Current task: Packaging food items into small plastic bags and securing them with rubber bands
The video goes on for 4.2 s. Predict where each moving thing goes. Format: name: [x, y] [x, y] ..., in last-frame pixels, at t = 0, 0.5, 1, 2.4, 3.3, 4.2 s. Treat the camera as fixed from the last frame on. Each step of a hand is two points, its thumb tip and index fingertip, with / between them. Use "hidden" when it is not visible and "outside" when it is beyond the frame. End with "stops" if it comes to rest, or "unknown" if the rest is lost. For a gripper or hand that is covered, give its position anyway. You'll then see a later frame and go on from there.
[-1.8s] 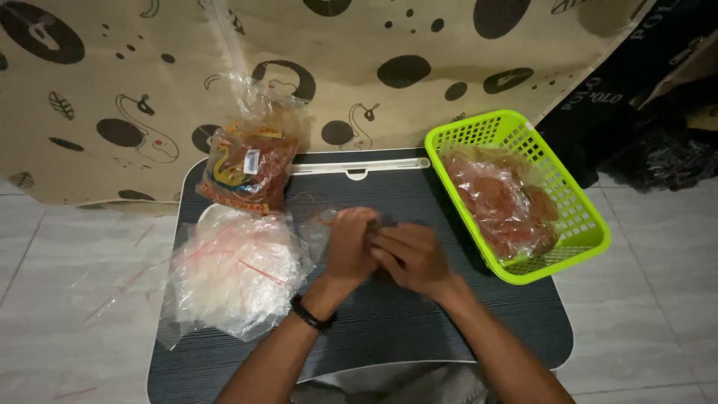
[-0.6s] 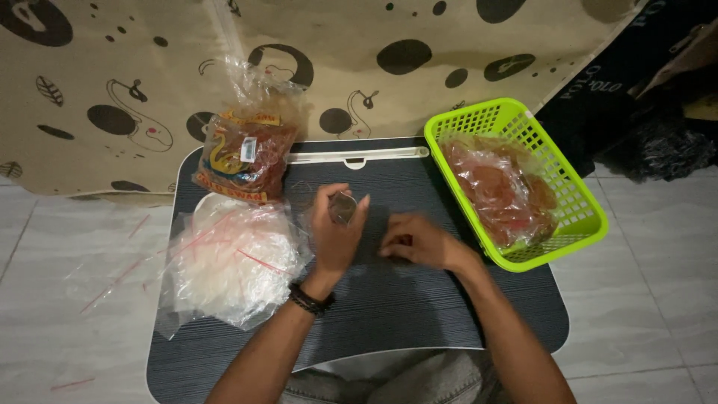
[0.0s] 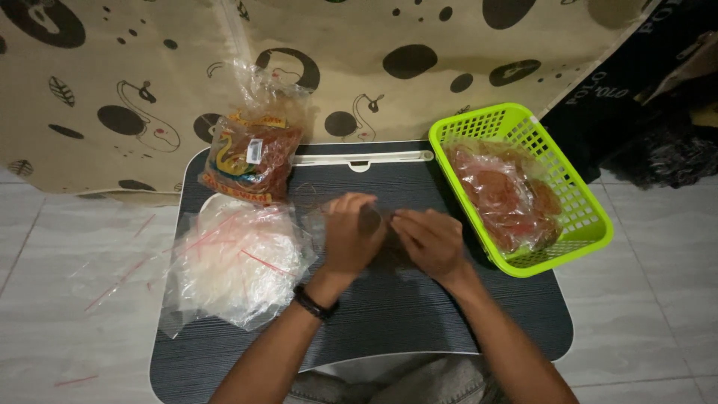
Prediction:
small clear plastic bag with brown contents: [369, 221] [379, 227] [370, 223] [368, 223] [346, 211] [372, 224]
left hand: [388, 217]/[376, 199] [386, 236]/[387, 216] [388, 223]/[378, 199] [386, 220]/[377, 200] [368, 201]/[348, 189] [391, 219]/[378, 201]
right hand: [394, 220]/[391, 221] [370, 265]/[370, 245] [396, 255]/[386, 224] [397, 250]/[376, 214] [374, 247]/[378, 247] [402, 220]/[407, 223]

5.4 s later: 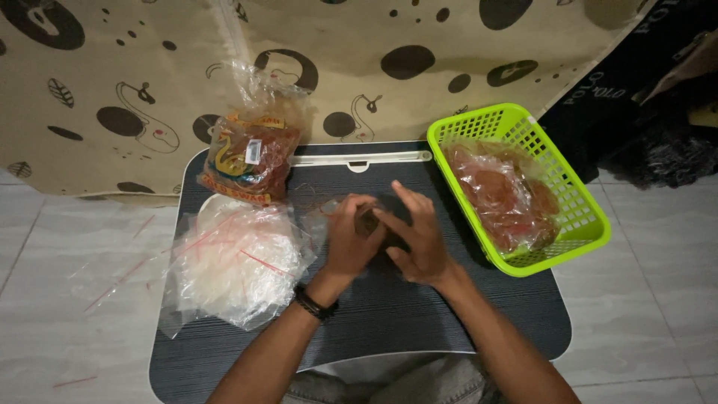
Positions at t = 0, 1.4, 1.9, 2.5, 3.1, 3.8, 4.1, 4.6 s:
small clear plastic bag with brown contents: [367, 222] [342, 208] [345, 208] [366, 218] [376, 224] [379, 225] [371, 224] [354, 213]
left hand: [385, 218]/[376, 201] [364, 198]/[343, 188] [365, 198]/[348, 189] [384, 214]/[371, 200] [387, 230]/[381, 208] [383, 231]/[385, 215] [388, 221]/[381, 208] [369, 203]/[357, 193]
right hand: [392, 255]/[375, 212] [368, 266]/[370, 249] [370, 257]/[377, 257] [398, 221]/[400, 220] [380, 234]/[378, 229] [376, 263]/[365, 236] [389, 252]/[377, 218] [387, 226]/[385, 209]

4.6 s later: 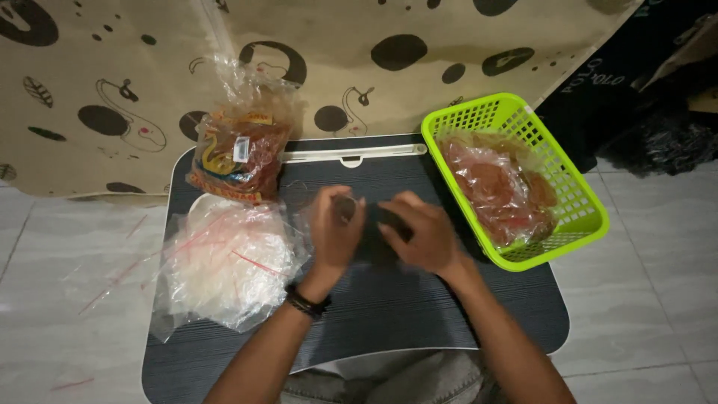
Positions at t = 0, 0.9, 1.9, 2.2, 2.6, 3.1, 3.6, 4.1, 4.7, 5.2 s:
small clear plastic bag with brown contents: [344, 210] [355, 215] [362, 216] [359, 218] [349, 211] [335, 205] [333, 206] [335, 206] [336, 205] [353, 215]
left hand: [360, 199]/[347, 190] [372, 209]/[363, 196] [378, 215]/[369, 200] [373, 217]/[366, 201] [366, 204]/[354, 192] [353, 198]/[337, 187] [356, 198]/[338, 187] [355, 198]/[336, 186] [355, 198]/[338, 188] [373, 208]/[361, 198]
right hand: [378, 224]/[376, 206] [384, 220]/[384, 213] [379, 242]/[375, 212] [363, 257]/[355, 223] [383, 228]/[382, 207] [366, 255]/[368, 252] [369, 257]/[371, 252] [375, 246]/[376, 246] [377, 223]/[378, 221] [391, 214]/[386, 206]

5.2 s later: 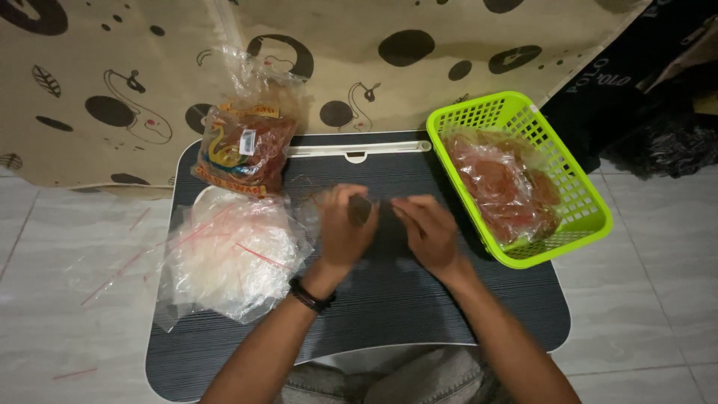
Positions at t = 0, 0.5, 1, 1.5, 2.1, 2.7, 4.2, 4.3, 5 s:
small clear plastic bag with brown contents: [359, 210] [378, 214] [364, 210] [369, 215] [367, 215] [377, 218] [351, 202] [351, 202] [380, 216]
left hand: [380, 203]/[368, 192] [381, 224]/[382, 205] [382, 207]/[373, 194] [378, 221]/[376, 199] [388, 215]/[379, 197] [388, 220]/[380, 192] [365, 196]/[354, 182] [365, 193]/[354, 181] [381, 227]/[385, 200]
right hand: [398, 209]/[393, 201] [374, 221]/[375, 220] [390, 234]/[386, 200] [368, 253]/[365, 225] [384, 247]/[373, 211] [376, 248]/[370, 219] [379, 253]/[381, 249] [380, 241]/[378, 244] [373, 233]/[367, 224]

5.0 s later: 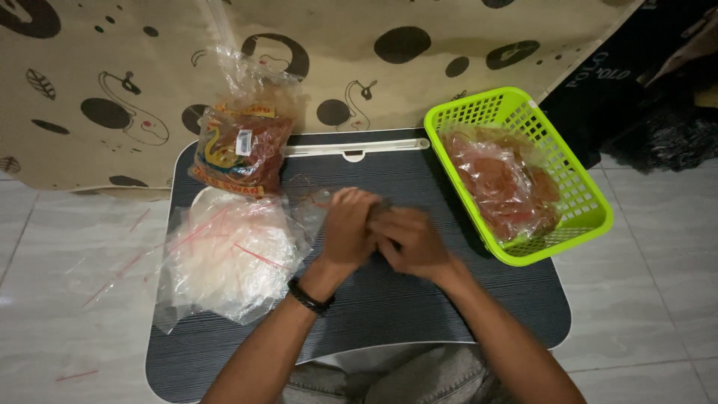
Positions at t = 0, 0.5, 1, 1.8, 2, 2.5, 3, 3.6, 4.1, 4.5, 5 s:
small clear plastic bag with brown contents: [376, 215] [368, 215] [360, 208] [360, 208] [365, 216] [378, 215] [357, 204] [374, 210] [376, 219] stops
left hand: [378, 227]/[380, 199] [380, 219]/[375, 198] [374, 201]/[364, 190] [375, 207]/[365, 188] [377, 210]/[372, 196] [387, 226]/[387, 211] [362, 206]/[365, 181] [364, 189]/[372, 193] [365, 205]/[366, 209] [360, 201]/[360, 204] [353, 198]/[359, 207]
right hand: [368, 233]/[362, 224] [381, 232]/[373, 219] [404, 250]/[411, 223] [378, 206]/[380, 203] [367, 217]/[368, 215] [371, 199]/[376, 173] [366, 202]/[368, 173] [387, 186]/[382, 192] [394, 197]/[387, 202] [380, 199]/[372, 207] [381, 197]/[375, 203]

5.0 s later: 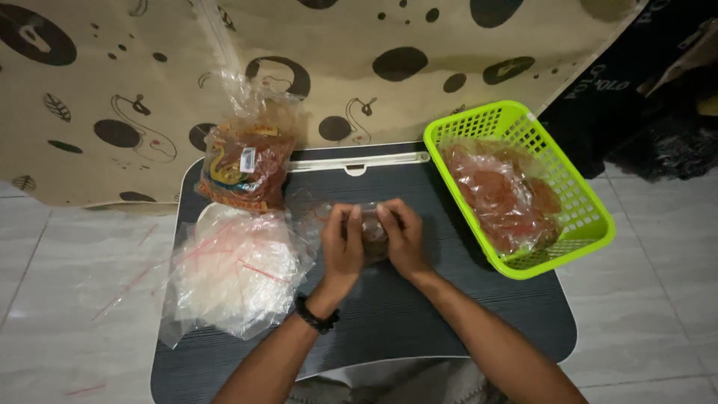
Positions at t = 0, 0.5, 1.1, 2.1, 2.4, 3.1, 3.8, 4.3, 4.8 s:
small clear plastic bag with brown contents: [372, 231] [373, 229] [374, 229] [518, 173] hidden hidden hidden hidden hidden
small empty clear plastic bag: hidden hidden hidden hidden hidden hidden [311, 215] [374, 202] [378, 212]
left hand: [354, 208]/[360, 217] [355, 212]/[361, 221] [368, 217]/[368, 218] [364, 212]/[368, 211] [372, 214]/[372, 213] [364, 216]/[367, 229] [365, 218]/[364, 215] [366, 225]/[339, 182] [382, 233]/[375, 188]
right hand: [382, 207]/[376, 213] [381, 210]/[378, 220] [389, 208]/[381, 222] [519, 161]/[530, 144] [461, 143]/[466, 125] [250, 288]/[263, 258] [345, 201]/[338, 200] [381, 202]/[387, 205] [369, 214]/[372, 214]

